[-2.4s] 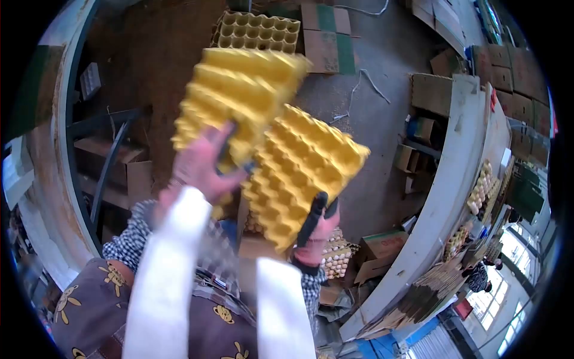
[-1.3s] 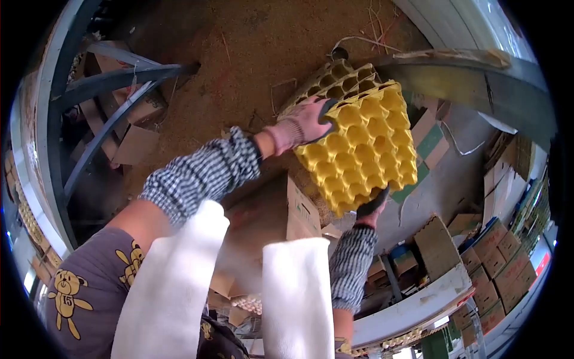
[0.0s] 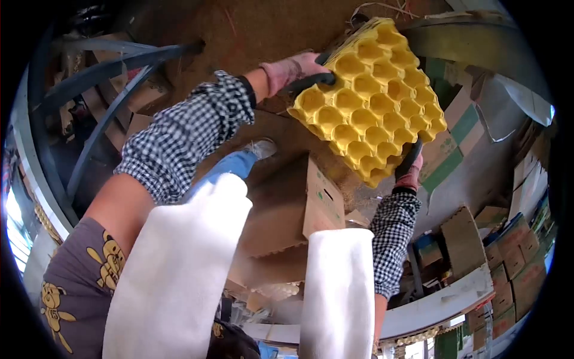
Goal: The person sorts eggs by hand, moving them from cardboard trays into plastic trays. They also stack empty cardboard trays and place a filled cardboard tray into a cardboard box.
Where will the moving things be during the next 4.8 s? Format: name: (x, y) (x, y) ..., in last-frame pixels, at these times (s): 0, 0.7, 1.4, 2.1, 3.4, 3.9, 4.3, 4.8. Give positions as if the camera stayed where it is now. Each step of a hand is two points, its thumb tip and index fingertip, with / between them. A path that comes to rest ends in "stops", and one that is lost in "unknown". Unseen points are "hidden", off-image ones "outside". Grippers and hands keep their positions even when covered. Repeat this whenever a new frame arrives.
empty yellow egg tray: (370, 101) (344, 68) stops
empty yellow egg tray: (370, 106) (330, 138) hidden hidden hidden hidden hidden hidden
stack of filled cardboard egg trays: hidden (276, 263) (256, 236) (258, 254) (227, 299) (101, 282) (63, 239) (58, 228)
olive cardboard egg tray: hidden (276, 263) (256, 236) (257, 256) (223, 303) (98, 287) (61, 246) (57, 234)
left hand: (332, 76)/(335, 66) (258, 283)/(263, 277) (249, 204)/(248, 197) (226, 253)/(223, 244) (185, 281)/(194, 269) (73, 246)/(83, 235) (52, 243)/(54, 232) (58, 233)/(57, 225)
right hand: (420, 132)/(404, 130) (301, 272)/(295, 268) (290, 246)/(286, 243) (283, 258)/(279, 255) (210, 290)/(206, 281) (78, 256)/(81, 249) (61, 237)/(66, 234) (60, 236)/(64, 233)

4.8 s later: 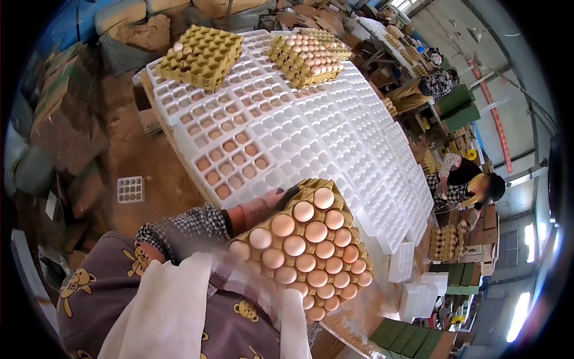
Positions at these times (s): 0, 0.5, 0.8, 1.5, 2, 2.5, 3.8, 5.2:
stack of filled cardboard egg trays: (305, 250) (310, 218) stops
olive cardboard egg tray: (305, 251) (312, 215) (319, 211) stops
handful of eggs: hidden hidden (285, 182) (307, 166) (313, 163) (267, 112) (272, 123) hidden
handful of eggs: hidden hidden hidden (305, 200) (324, 191) (263, 146) (284, 157) hidden
left hand: (292, 195)/(298, 194) (302, 163)/(309, 175) (261, 188)/(288, 184) (300, 165)/(309, 155) (310, 163)/(319, 157) (267, 116)/(276, 108) (255, 135)/(270, 127) (339, 167)/(354, 165)
right hand: (300, 260)/(291, 253) (333, 249)/(324, 241) (348, 223)/(353, 213) (292, 215)/(312, 198) (314, 205)/(329, 189) (282, 150)/(270, 129) (293, 153)/(301, 154) (376, 219)/(386, 206)

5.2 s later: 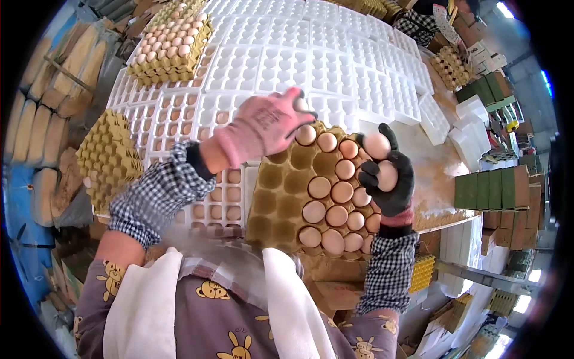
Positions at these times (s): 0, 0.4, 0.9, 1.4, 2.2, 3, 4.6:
handful of eggs: (300, 106) (266, 111) (215, 127) (194, 97) (204, 95) hidden hidden
handful of eggs: (381, 160) (343, 127) (206, 185) (215, 95) (236, 116) hidden hidden
handful of eggs: hidden hidden hidden hidden hidden (312, 201) (97, 177)
left hand: (292, 135)/(305, 114) (256, 95)/(278, 100) (207, 135)/(206, 120) (189, 97)/(199, 85) (203, 102)/(202, 89) (287, 215)/(299, 191) (107, 181)/(95, 167)
right hand: (381, 162)/(381, 135) (333, 144)/(336, 128) (211, 191)/(214, 173) (209, 102)/(220, 89) (225, 124)/(236, 108) (354, 254)/(357, 238) (383, 243)/(364, 223)

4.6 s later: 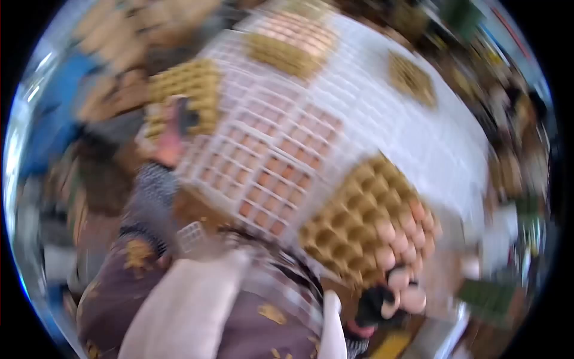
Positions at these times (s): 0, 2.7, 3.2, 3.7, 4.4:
handful of eggs: (402, 294) (220, 189) (406, 271) (440, 252) (361, 105)
handful of eggs: (178, 109) (181, 146) (278, 196) (273, 175) (327, 100)
left hand: (186, 120)/(179, 100) (183, 151)/(189, 141) (272, 187)/(281, 183) (271, 183)/(276, 172) (326, 104)/(331, 92)
right hand: (409, 296)/(403, 274) (206, 204)/(212, 181) (391, 284)/(409, 265) (441, 246)/(435, 236) (355, 106)/(362, 101)

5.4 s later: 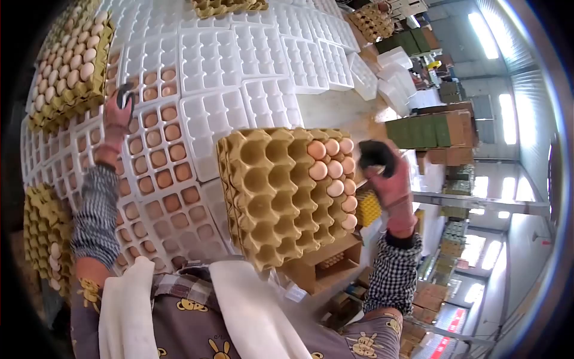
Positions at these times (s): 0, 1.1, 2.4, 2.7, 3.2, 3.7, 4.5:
stack of filled cardboard egg trays: (287, 193) (287, 193) (287, 193) (287, 193) (287, 193) (287, 193) (288, 177)
olive cardboard egg tray: (294, 196) (294, 196) (294, 196) (294, 196) (294, 196) (294, 196) (293, 181)
handful of eggs: hidden (344, 127) (136, 65) (119, 71) (115, 85) (126, 51) hidden
handful of eggs: hidden (352, 162) (181, 49) (159, 44) (132, 65) hidden hidden
left hand: (130, 97)/(125, 87) (340, 149)/(345, 133) (141, 67)/(141, 56) (114, 73)/(122, 60) (112, 91)/(111, 76) (134, 55)/(125, 43) (230, 192)/(224, 183)
right hand: (360, 169)/(363, 146) (353, 170)/(360, 160) (176, 57)/(179, 42) (153, 54)/(158, 34) (134, 73)/(131, 54) (162, 44)/(160, 38) (351, 198)/(343, 190)

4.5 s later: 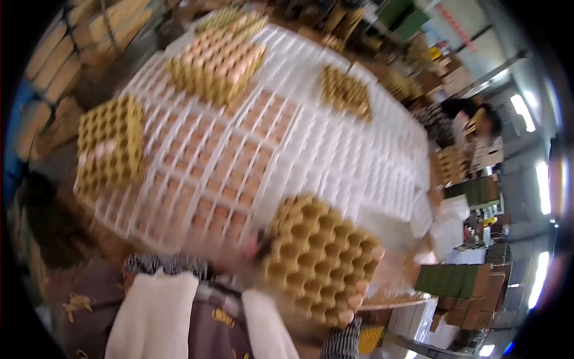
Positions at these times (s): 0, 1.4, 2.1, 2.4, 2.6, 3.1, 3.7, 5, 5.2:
stack of filled cardboard egg trays: (318, 258) (177, 205) stops
olive cardboard egg tray: (321, 262) (178, 207) (178, 207) (178, 207) (178, 207) (178, 207) (138, 39) hidden hidden
handful of eggs: hidden (222, 253) (269, 238) (297, 272) (298, 249) (285, 246) (278, 242) hidden hidden
handful of eggs: hidden (222, 189) (229, 167) (278, 304) (275, 236) (251, 248) (251, 248) hidden hidden
handful of eggs: hidden hidden hidden hidden hidden hidden (200, 233) (193, 224) (194, 217)
handful of eggs: hidden hidden hidden hidden hidden hidden (215, 247) (209, 241) (247, 255)
left hand: (267, 240)/(267, 233) (81, 187)/(83, 177) (222, 175)/(226, 145) (277, 303)/(287, 276) (277, 254)/(273, 232) (255, 289)/(248, 268) (124, 110)/(124, 88) (172, 263)/(172, 239) (168, 247)/(175, 228)
right hand: (358, 305)/(355, 297) (225, 282)/(211, 254) (283, 228)/(259, 217) (303, 268)/(301, 259) (292, 252)/(306, 242) (275, 267)/(281, 251) (254, 266)/(266, 250) (206, 261)/(203, 233) (233, 253)/(239, 239)

